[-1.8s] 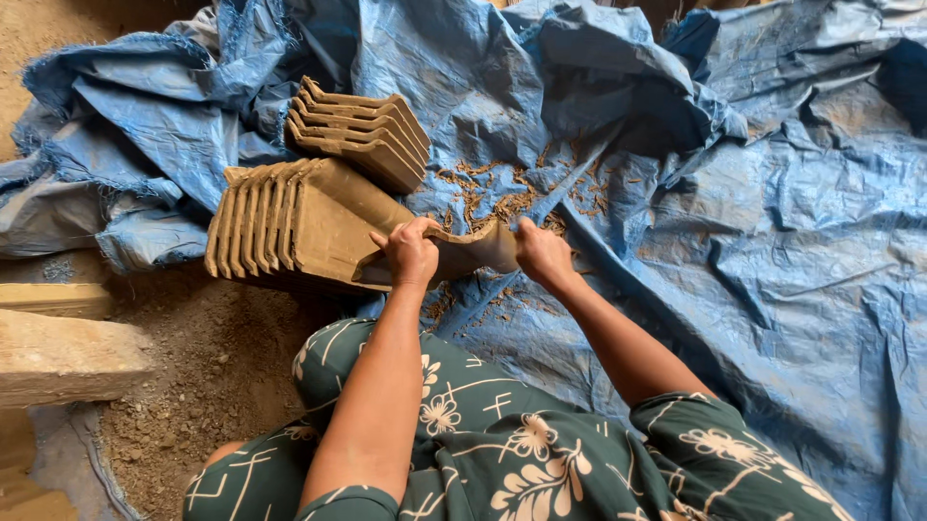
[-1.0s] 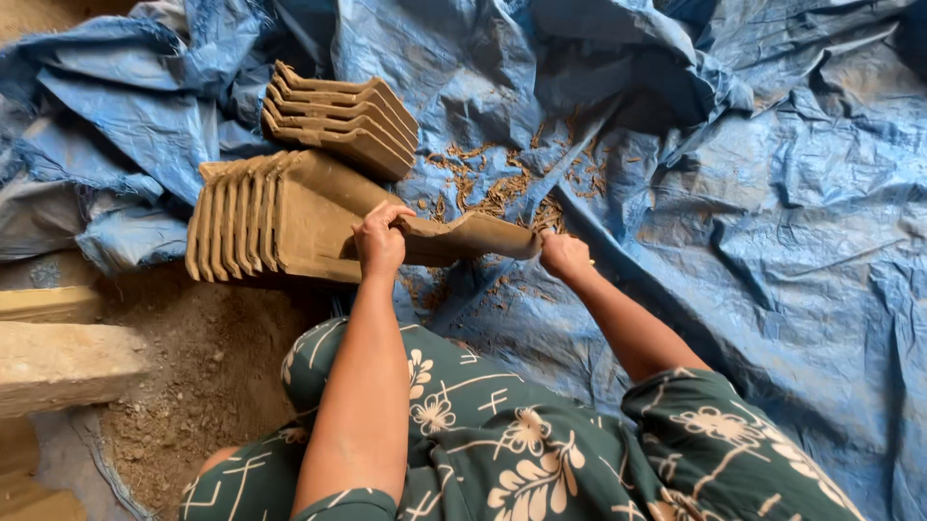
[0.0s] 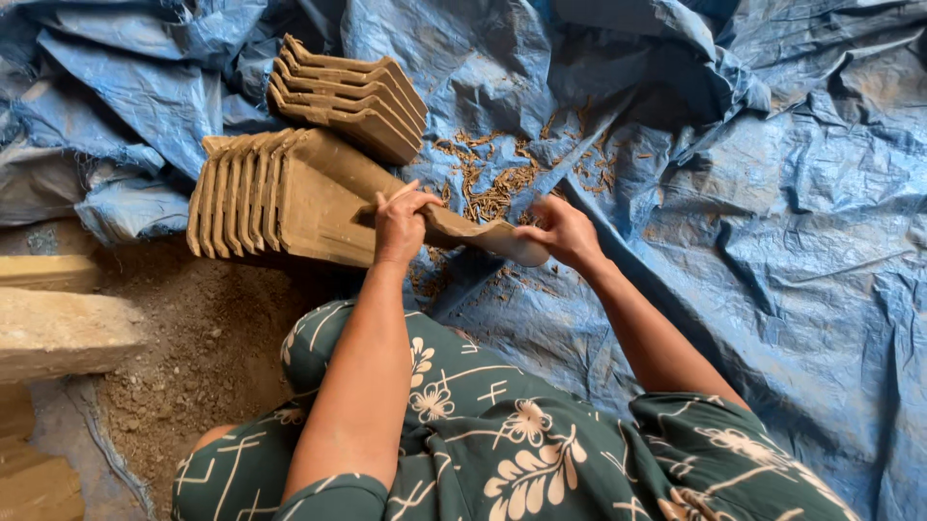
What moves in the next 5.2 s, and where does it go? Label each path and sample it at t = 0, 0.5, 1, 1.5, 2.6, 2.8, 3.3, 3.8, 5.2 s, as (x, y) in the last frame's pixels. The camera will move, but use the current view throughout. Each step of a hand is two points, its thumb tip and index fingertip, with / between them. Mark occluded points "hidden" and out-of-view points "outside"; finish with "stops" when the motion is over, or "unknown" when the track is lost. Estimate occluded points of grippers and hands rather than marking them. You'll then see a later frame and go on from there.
brown clay roof tile: (466, 234) (457, 247) (488, 199) (479, 205) (500, 198) (508, 200) (480, 208) stops
small trimming knife: (512, 249) (489, 296) hidden hidden (475, 200) (480, 196) (490, 188) (556, 193) (488, 189)
left hand: (415, 207)/(441, 202) (438, 209)/(422, 210) (458, 217)/(469, 206) (442, 221)/(455, 211) (443, 225)/(454, 220) (445, 230)/(457, 225) (440, 227)/(450, 222) (435, 222)/(435, 214) (477, 210)/(472, 200)
right hand: (518, 239)/(531, 215) (493, 300)/(503, 296) (513, 193)/(518, 198) (513, 195)/(507, 194) (467, 205)/(468, 234) (444, 212)/(447, 219) (517, 211)/(507, 206) (534, 214)/(547, 204) (499, 197)/(509, 204)

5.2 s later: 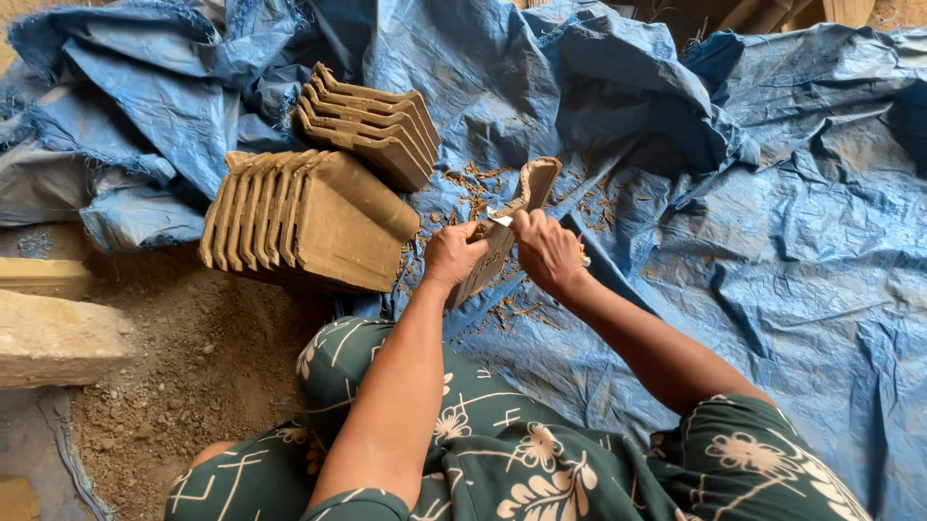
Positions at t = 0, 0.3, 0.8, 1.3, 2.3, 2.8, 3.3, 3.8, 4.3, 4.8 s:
brown clay roof tile: (500, 240) (502, 232) (512, 236) (517, 220) (508, 233) (507, 228) (504, 235) (507, 236) (490, 252) (506, 235)
small trimming knife: (504, 220) (533, 187) (535, 177) (591, 162) (518, 237) (502, 245) (487, 254) (484, 238) (480, 223) (540, 262)
left hand: (493, 240)/(488, 230) (490, 241)/(486, 231) (501, 247)/(497, 232) (502, 250)/(498, 234) (506, 261)/(483, 197) (504, 251)/(471, 187) (497, 261)/(474, 187) (513, 251)/(502, 246) (485, 246)/(484, 243) (503, 224)/(493, 220)
right hand: (515, 229)/(523, 235) (540, 207)/(547, 209) (557, 182)/(559, 187) (590, 179)/(593, 184) (524, 228)/(527, 258) (507, 241)/(525, 262) (492, 257)/(509, 282) (470, 290)/(494, 313) (506, 232)/(507, 231) (543, 261)/(523, 278)

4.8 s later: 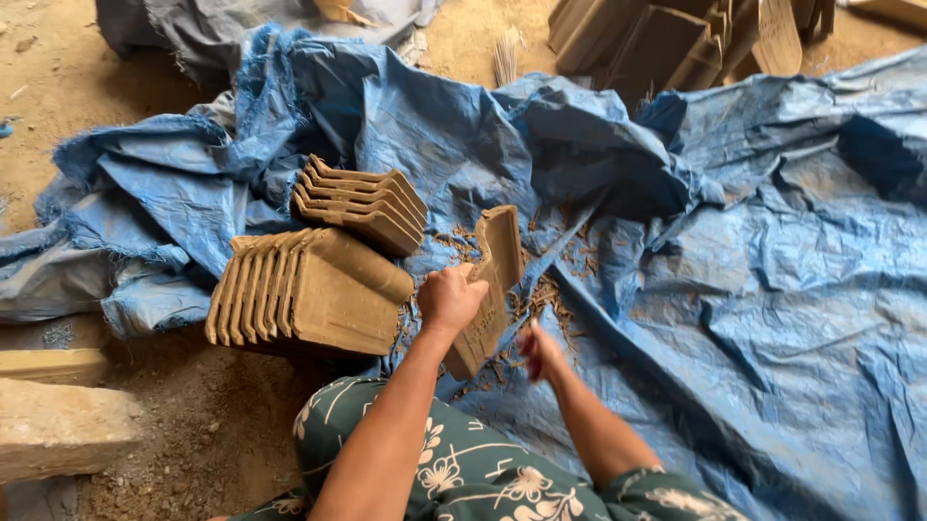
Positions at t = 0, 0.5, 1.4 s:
brown clay roof tile: (488, 294) (552, 220) (368, 149)
small trimming knife: (535, 317) (730, 178) (362, 126)
left hand: (484, 285)/(477, 281) (429, 253)/(422, 237) (486, 312)/(498, 311)
right hand: (536, 316)/(520, 334) (647, 205)/(667, 200) (373, 127)/(386, 127)

